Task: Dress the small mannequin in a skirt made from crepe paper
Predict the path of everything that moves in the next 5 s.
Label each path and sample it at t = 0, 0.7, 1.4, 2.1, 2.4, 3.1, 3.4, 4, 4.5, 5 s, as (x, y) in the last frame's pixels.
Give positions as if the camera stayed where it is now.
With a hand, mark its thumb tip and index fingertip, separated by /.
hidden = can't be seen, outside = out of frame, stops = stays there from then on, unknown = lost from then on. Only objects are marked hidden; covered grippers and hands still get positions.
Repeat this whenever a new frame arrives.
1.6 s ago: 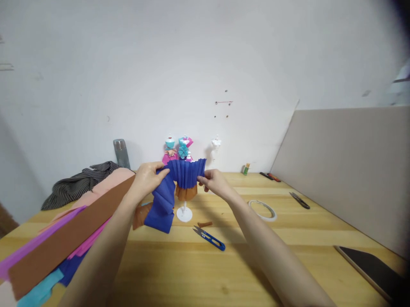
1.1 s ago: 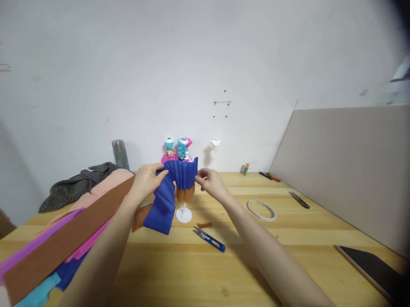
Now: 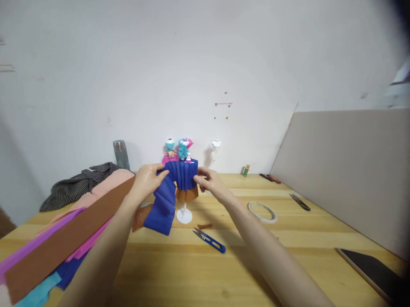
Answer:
blue pleated crepe paper strip: (172, 179) (172, 180) (171, 181) (172, 180) (172, 181) (173, 181) (174, 182) (176, 205) (173, 201) (173, 212)
left hand: (167, 171)/(161, 178) (167, 170)/(161, 178) (167, 171)/(163, 178) (167, 173)/(168, 171) (167, 173)/(163, 151) (171, 175)/(170, 177) (172, 179)/(171, 179) (168, 201)/(169, 200) (168, 198)/(167, 202) (168, 204)/(167, 208)
right hand: (193, 176)/(190, 175) (182, 184)/(185, 174) (180, 186)/(181, 178) (182, 184)/(184, 179) (182, 184)/(184, 178) (198, 172)/(197, 166) (200, 173)/(204, 175) (200, 188)/(197, 182) (195, 193)/(192, 186) (190, 201)/(185, 193)

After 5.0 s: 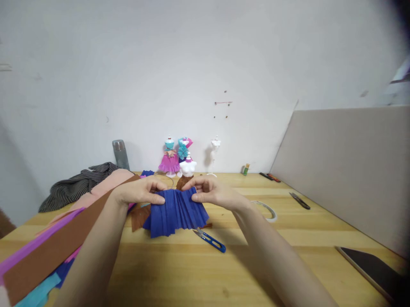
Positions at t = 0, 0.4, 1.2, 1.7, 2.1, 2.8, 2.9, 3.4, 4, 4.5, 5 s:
blue pleated crepe paper strip: (173, 211) (171, 207) (167, 206) (168, 203) (177, 210) (188, 212) (188, 213) (176, 213) (158, 207) (155, 210) (153, 212)
left hand: (168, 204)/(167, 208) (166, 199)/(166, 204) (158, 193)/(160, 197) (168, 188)/(166, 192) (177, 195)/(182, 190) (184, 193)/(183, 202) (185, 200)/(185, 200) (174, 201)/(175, 206) (146, 200)/(148, 198) (142, 200)/(147, 199) (141, 202)/(146, 198)
right hand: (190, 200)/(185, 193) (186, 196)/(181, 188) (174, 202)/(167, 188) (178, 195)/(172, 192) (177, 198)/(178, 201) (182, 197)/(189, 200) (183, 198)/(189, 202) (178, 204)/(174, 201) (169, 201)/(169, 183) (168, 201)/(165, 192) (157, 219)/(154, 211)

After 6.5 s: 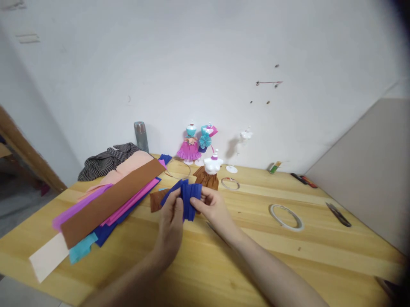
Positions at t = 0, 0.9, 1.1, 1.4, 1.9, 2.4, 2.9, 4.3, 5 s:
blue pleated crepe paper strip: (187, 200) (199, 197) (195, 192) (196, 194) (198, 200) (192, 208) (192, 210) (199, 216) (195, 213)
left hand: (181, 197)/(186, 191) (207, 182)/(207, 182) (204, 174)/(201, 173) (206, 177)/(202, 167) (204, 177)/(199, 171) (203, 177)/(198, 173) (200, 174)/(199, 172) (200, 177)/(200, 174) (198, 178)/(198, 169)
right hand: (188, 199)/(188, 199) (216, 186)/(213, 172) (216, 184)/(216, 165) (217, 180)/(216, 172) (218, 181)/(217, 173) (213, 185)/(212, 176) (220, 180)/(217, 180) (226, 183)/(225, 183) (221, 186)/(221, 180)

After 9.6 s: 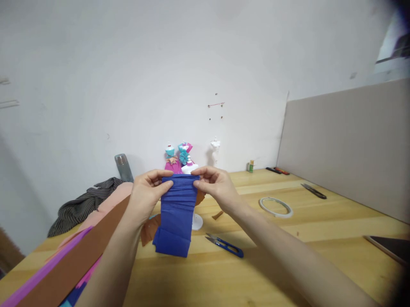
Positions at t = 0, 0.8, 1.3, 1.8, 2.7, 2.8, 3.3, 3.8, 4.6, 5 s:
blue pleated crepe paper strip: (176, 214) (178, 216) (177, 216) (177, 215) (176, 217) (177, 217) (177, 215) (177, 215) (176, 223) (176, 219)
left hand: (177, 182)/(173, 174) (177, 181)/(176, 180) (185, 188)/(179, 174) (181, 185)/(178, 174) (174, 183)/(171, 183) (174, 183)/(171, 182) (172, 180)/(170, 178) (173, 182)/(170, 180) (177, 188)/(183, 181) (181, 202)/(187, 189)
right hand: (192, 182)/(192, 175) (194, 182)/(194, 181) (193, 181)/(195, 180) (193, 181)/(195, 181) (190, 183)/(192, 184) (191, 184)/(193, 183) (194, 183)/(193, 181) (193, 182)/(193, 182) (188, 196)/(186, 199) (188, 195)/(192, 198)

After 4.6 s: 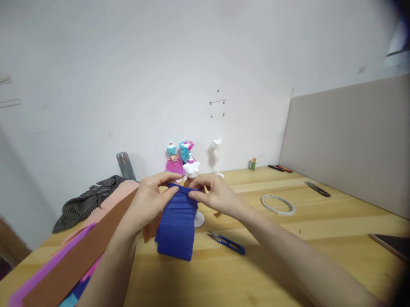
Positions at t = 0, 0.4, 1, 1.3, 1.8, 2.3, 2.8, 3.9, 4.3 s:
blue pleated crepe paper strip: (177, 220) (177, 216) (180, 215) (178, 215) (179, 217) (178, 217) (180, 217) (188, 225) (189, 225)
left hand: (179, 186)/(184, 178) (182, 199)/(189, 186) (179, 197)/(184, 172) (175, 200)/(185, 185) (169, 196)/(175, 203) (169, 197)/(175, 203) (179, 218)/(187, 194) (187, 206)/(193, 199) (187, 199)/(195, 194)
right hand: (189, 194)/(188, 196) (190, 193)/(194, 196) (191, 200)/(194, 206) (190, 205)/(198, 209) (190, 207)/(194, 213) (188, 207)/(198, 209) (188, 206)/(197, 211) (193, 200)/(203, 205) (194, 198)/(205, 203)

